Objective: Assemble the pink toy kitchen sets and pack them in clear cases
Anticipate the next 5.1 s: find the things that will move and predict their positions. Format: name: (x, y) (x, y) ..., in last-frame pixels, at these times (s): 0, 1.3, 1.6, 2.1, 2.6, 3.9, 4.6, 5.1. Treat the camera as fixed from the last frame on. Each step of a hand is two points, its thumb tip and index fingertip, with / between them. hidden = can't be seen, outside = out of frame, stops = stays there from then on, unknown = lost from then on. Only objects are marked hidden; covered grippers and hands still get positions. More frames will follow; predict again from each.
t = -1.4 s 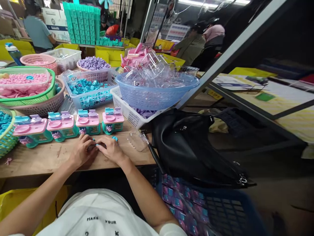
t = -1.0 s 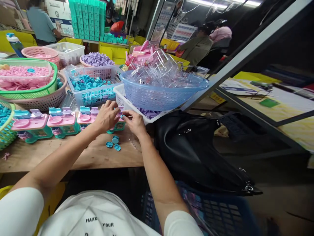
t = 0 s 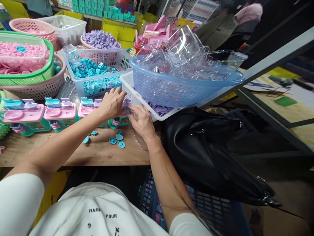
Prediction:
left hand: (125, 107)/(125, 97) (120, 123)/(124, 121) (120, 125)/(125, 121) (120, 126)/(125, 121) (121, 126)/(125, 121) (86, 133)/(90, 129) (99, 115)/(97, 119) (94, 119)/(99, 116)
right hand: (129, 113)/(126, 108) (128, 136)/(123, 137) (135, 111)/(131, 108) (132, 113)/(128, 113) (131, 114)/(126, 114) (97, 124)/(95, 123) (100, 115)/(98, 115) (111, 143)/(111, 143)

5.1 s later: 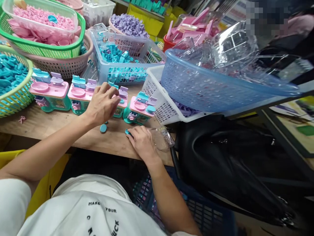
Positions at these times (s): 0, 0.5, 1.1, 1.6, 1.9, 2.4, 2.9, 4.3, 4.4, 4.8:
blue round toy lid: (128, 132) (136, 92) (125, 95) (122, 101) hidden hidden hidden (123, 102) stops
left hand: (119, 105)/(123, 104) (139, 85)/(132, 90) (120, 93)/(122, 95) (116, 98)/(119, 99) (117, 97)/(120, 99) (120, 105)/(119, 107) (72, 97)/(79, 97) outside outside (68, 96)/(72, 93)
right hand: (128, 135)/(127, 134) (133, 97)/(133, 87) (127, 99)/(123, 98) (123, 101)/(121, 101) (126, 101)/(123, 99) (123, 106)/(121, 106) (84, 102)/(85, 104) (9, 89)/(15, 91) outside/(7, 88) (70, 92)/(73, 99)

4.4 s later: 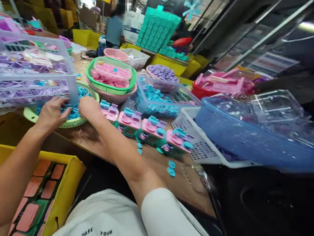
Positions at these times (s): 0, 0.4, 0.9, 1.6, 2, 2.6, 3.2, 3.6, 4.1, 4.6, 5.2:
blue round toy lid: (140, 151) (140, 151) (140, 151) (140, 151) (140, 151) (138, 153) (146, 126) (137, 120) stops
left hand: (71, 108)/(74, 102) (129, 120)/(130, 118) (141, 123)/(139, 122) (143, 120)/(140, 121) (142, 120)/(138, 121) (141, 123)/(138, 126) (138, 126)/(140, 120) (136, 128)/(138, 126) stops
right hand: (81, 103)/(82, 106) (133, 118)/(129, 123) (155, 152)/(149, 151) (150, 151)/(146, 150) (150, 151)/(146, 151) (144, 155)/(141, 151) (150, 129)/(146, 128) (139, 120)/(139, 122) (138, 121)/(137, 124) (138, 121)/(135, 123) (139, 121)/(140, 125)

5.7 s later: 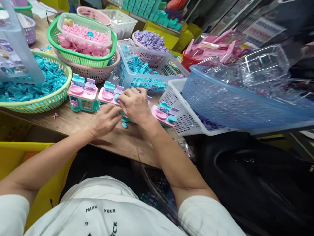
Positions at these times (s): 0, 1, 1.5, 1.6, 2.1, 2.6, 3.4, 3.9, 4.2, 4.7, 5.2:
blue round toy lid: (156, 146) (156, 146) (156, 146) (156, 146) (156, 146) (156, 146) (127, 125) hidden hidden hidden hidden
left hand: (120, 117)/(123, 116) (89, 97)/(89, 96) (85, 96)/(90, 94) (85, 95)/(90, 93) (79, 97)/(89, 89) (81, 99)/(88, 85) (130, 128)/(133, 123) (85, 93)/(88, 89) (81, 92)/(88, 84) (83, 92)/(90, 85) (83, 95)/(90, 92)
right hand: (120, 99)/(119, 101) (113, 121)/(108, 121) (131, 146)/(126, 146) (133, 148)/(128, 148) (97, 106)/(91, 102) (85, 96)/(85, 93) (133, 122)/(128, 126) (88, 90)/(89, 94) (89, 95)/(90, 93) (92, 93)/(93, 94) (91, 95)/(91, 96)

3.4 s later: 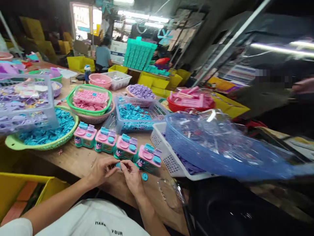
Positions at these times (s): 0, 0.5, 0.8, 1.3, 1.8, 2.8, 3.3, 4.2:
blue round toy lid: (118, 165) hidden hidden hidden hidden hidden hidden (88, 132)
clear plastic case: hidden hidden hidden hidden hidden hidden (205, 110) (115, 173)
left hand: (118, 169)/(122, 164) (88, 137)/(91, 133) (85, 136)/(91, 130) (87, 136)/(92, 130) (87, 138)/(92, 135) (176, 129)/(178, 128) (203, 124)/(192, 116) (118, 160)/(116, 160)
right hand: (121, 163)/(119, 166) (90, 135)/(91, 136) (90, 138)/(92, 136) (93, 136)/(94, 135) (92, 138)/(93, 138) (236, 159)/(243, 152) (204, 113)/(221, 104) (211, 112)/(228, 98)

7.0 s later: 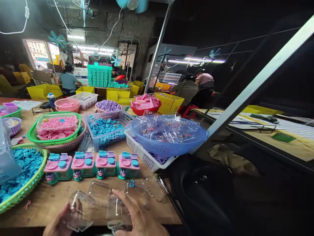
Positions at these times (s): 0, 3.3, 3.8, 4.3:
clear plastic case: hidden (133, 160) (135, 156) (126, 148)
clear plastic case: (119, 212) (127, 201) stops
right hand: outside/(112, 191) (134, 181)/(137, 146) unknown

